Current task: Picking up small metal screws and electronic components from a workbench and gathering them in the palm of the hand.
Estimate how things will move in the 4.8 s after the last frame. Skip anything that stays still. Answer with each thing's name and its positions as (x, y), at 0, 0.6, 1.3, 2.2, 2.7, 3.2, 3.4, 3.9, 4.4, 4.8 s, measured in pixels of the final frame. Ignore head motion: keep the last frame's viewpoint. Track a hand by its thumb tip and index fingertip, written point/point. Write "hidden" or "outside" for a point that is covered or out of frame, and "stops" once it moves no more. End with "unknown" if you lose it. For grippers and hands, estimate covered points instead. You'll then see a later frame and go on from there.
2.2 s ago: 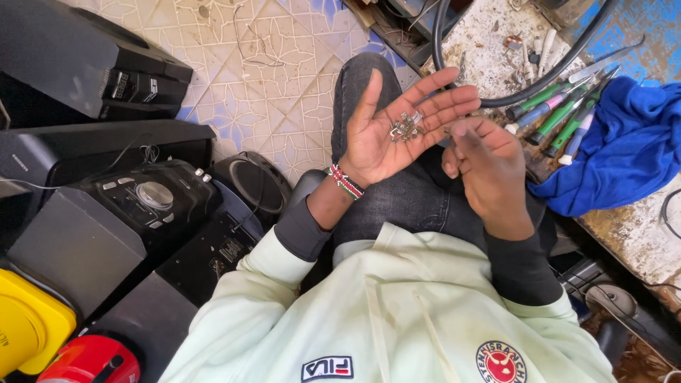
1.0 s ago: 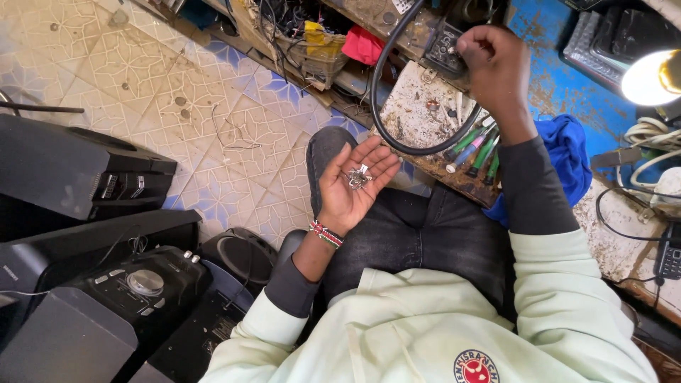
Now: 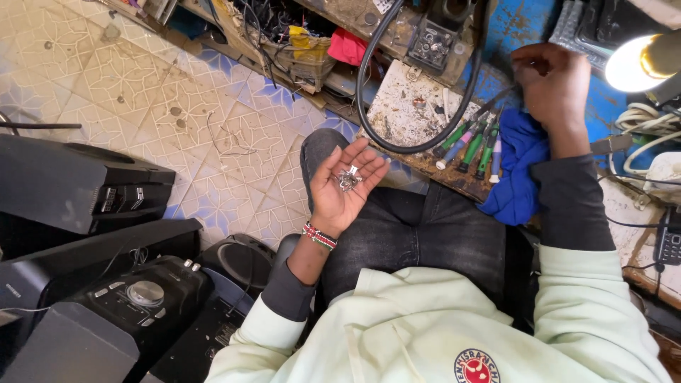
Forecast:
pile of small metal screws and components: (348, 179) (347, 177) (345, 176) (345, 176) (344, 175) (343, 177) (345, 177) (346, 177) (346, 177) (378, 165)
left hand: (338, 150)/(366, 143) (336, 150)/(365, 141) (336, 148)/(363, 141) (336, 148)/(363, 140) (335, 148)/(363, 141) (336, 149)/(363, 142) (336, 150)/(363, 142) (337, 149)/(363, 142) (338, 149)/(365, 142) (372, 131)/(405, 120)
right hand: (520, 69)/(514, 56) (447, 55)/(445, 40) (497, 40)/(483, 25) unknown

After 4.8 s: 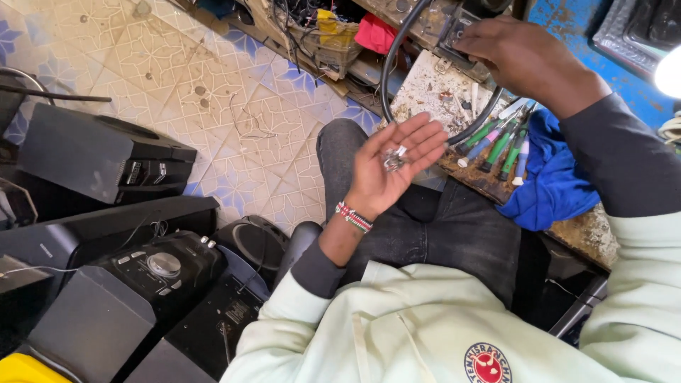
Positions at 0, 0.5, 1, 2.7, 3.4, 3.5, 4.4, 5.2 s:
pile of small metal screws and components: (395, 159) (416, 117) (418, 97) (375, 200) (376, 175) stops
left hand: (392, 124)/(427, 114) (426, 84)/(458, 78) (427, 63)/(457, 59) (377, 174)/(399, 161) (385, 150)/(411, 150) (383, 148)/(409, 147) stops
right hand: (485, 59)/(454, 43) (470, 56)/(458, 45) (472, 39)/(467, 33) outside (463, 59)/(448, 31) (474, 48)/(448, 39) (488, 60)/(452, 42) (463, 47)/(458, 46)

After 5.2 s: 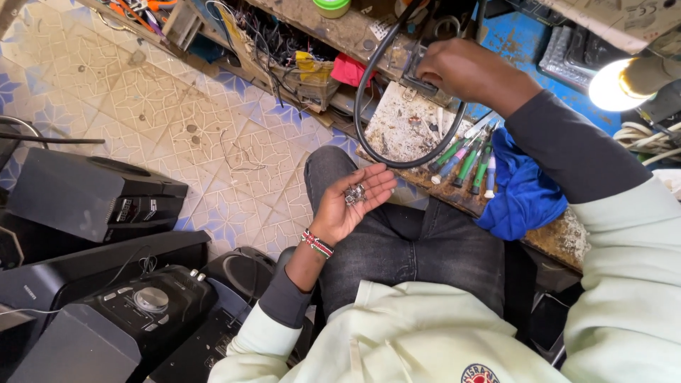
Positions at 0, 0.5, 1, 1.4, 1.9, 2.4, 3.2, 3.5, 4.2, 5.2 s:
left hand: (361, 174)/(384, 169) (358, 169)/(390, 162) (344, 167)/(372, 153) (341, 168)/(380, 156) (345, 168)/(384, 161) stops
right hand: (427, 79)/(423, 79) (418, 103)/(413, 101) (363, 177)/(350, 171) (400, 150)/(405, 145) (432, 90)/(432, 76) (436, 85)/(436, 85) (447, 91)/(448, 86) (428, 88)/(417, 70) (429, 79)/(421, 73) (422, 82)/(417, 81)

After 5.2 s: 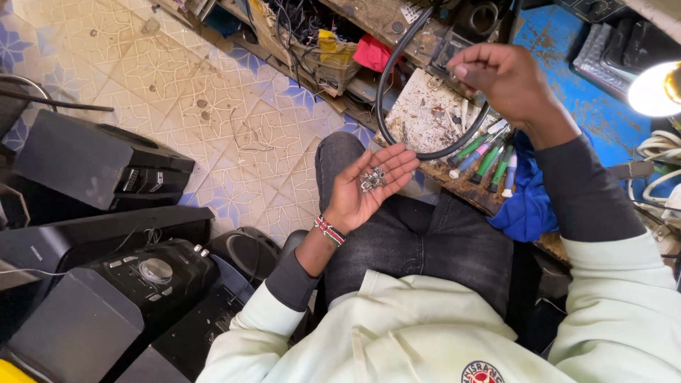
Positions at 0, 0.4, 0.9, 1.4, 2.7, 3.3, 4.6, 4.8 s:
left hand: (369, 153)/(403, 147) (361, 154)/(392, 144) (359, 148)/(397, 140) (362, 149)/(402, 141) (368, 149)/(403, 143) (370, 151)/(404, 144) (356, 146)/(390, 136) (359, 152)/(386, 145)
right hand: (457, 70)/(452, 68) (376, 169)/(372, 162) (385, 168)/(384, 161) (458, 79)/(450, 64) (458, 81)/(448, 65) (458, 69)/(449, 65) (366, 178)/(348, 168) (371, 171)/(354, 163)

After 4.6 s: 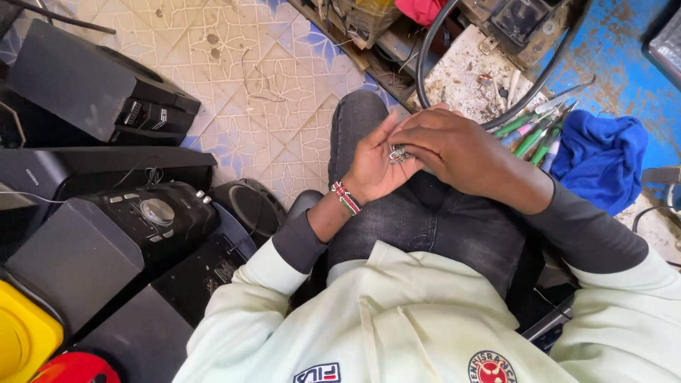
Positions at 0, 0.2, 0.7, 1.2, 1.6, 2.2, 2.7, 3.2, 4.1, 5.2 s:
left hand: (394, 109)/(436, 103) (394, 116)/(426, 113) (397, 115)/(436, 113) (406, 115)/(449, 113) (404, 113)/(448, 112) (404, 114)/(448, 113) (403, 114)/(448, 112) (400, 111)/(447, 110) (404, 112)/(448, 112) (396, 108)/(444, 104)
right hand: (405, 147)/(385, 133) (412, 140)/(394, 128) (436, 124)/(419, 105) (505, 47)/(515, 22) (537, 13)/(538, 15) (562, 7)/(564, 0) (564, 4)/outside outside (525, 8)/(527, 4) outside

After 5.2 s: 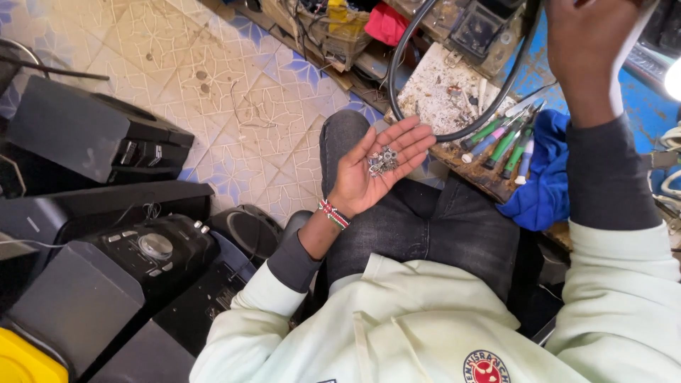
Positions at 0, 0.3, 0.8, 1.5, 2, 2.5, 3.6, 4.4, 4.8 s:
right hand: outside/(549, 1) (443, 127)/(452, 134) (398, 174)/(397, 163) (405, 158)/(405, 152) (422, 156)/(419, 152) (419, 156)/(418, 144) (502, 52)/(501, 56) unknown

